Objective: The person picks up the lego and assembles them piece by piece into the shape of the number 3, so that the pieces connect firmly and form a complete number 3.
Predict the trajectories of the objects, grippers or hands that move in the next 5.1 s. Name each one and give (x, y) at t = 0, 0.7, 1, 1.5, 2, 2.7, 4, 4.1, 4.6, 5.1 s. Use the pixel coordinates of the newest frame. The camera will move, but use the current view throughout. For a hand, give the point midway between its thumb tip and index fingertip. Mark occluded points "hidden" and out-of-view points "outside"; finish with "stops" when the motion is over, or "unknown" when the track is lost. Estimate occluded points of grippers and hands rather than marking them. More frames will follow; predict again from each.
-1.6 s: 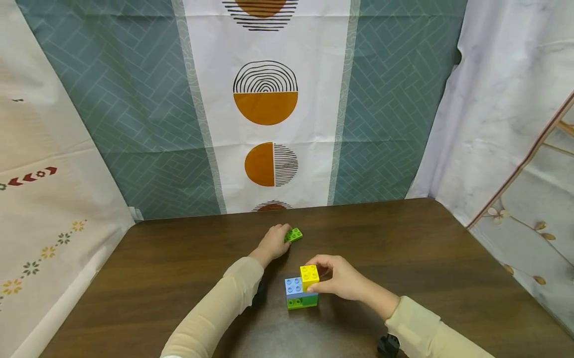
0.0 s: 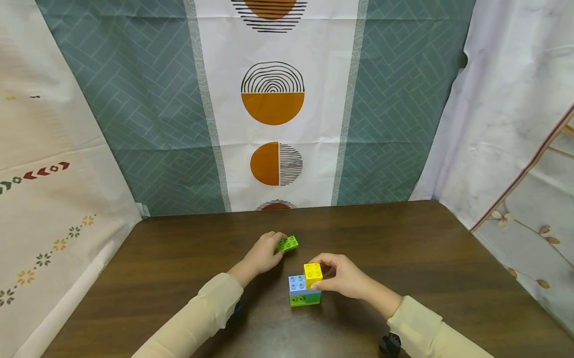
lime green flat lego plate: (286, 244) (281, 244) (284, 246) (290, 253) (300, 263) (305, 268) stops
left hand: (283, 246) (279, 246) (280, 248) (287, 256) (297, 266) (303, 271) stops

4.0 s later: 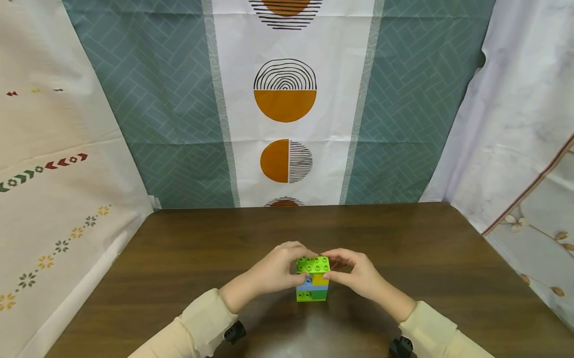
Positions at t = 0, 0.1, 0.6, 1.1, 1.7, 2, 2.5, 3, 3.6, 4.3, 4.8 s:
lime green flat lego plate: (313, 265) (313, 265) (312, 265) (312, 265) (312, 265) (313, 265) (313, 265) (313, 265) (314, 265) (314, 255) (310, 240)
yellow, blue and green lego stack: (313, 286) (313, 286) (313, 286) (313, 286) (313, 286) (313, 286) (313, 286) (313, 286) (314, 287) (315, 282) (314, 269)
left hand: (311, 267) (310, 267) (311, 270) (312, 270) (313, 271) (313, 271) (307, 265) (296, 277) (298, 282) (299, 274) (296, 263)
right hand: (320, 267) (320, 268) (320, 269) (320, 270) (321, 271) (320, 270) (325, 266) (327, 277) (321, 280) (322, 273) (321, 262)

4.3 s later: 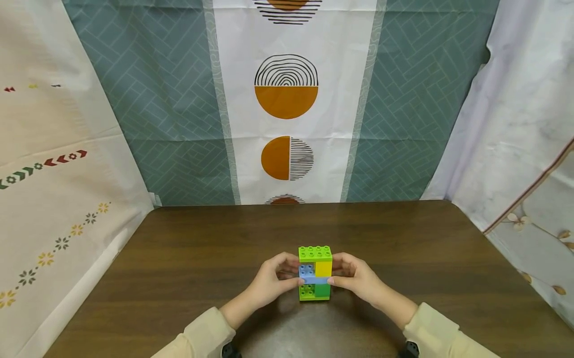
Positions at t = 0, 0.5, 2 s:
lime green flat lego plate: (315, 254) (311, 238) (305, 229)
yellow, blue and green lego stack: (316, 280) (315, 267) (310, 254)
left hand: (300, 273) (297, 261) (293, 249)
right hand: (323, 272) (322, 261) (314, 249)

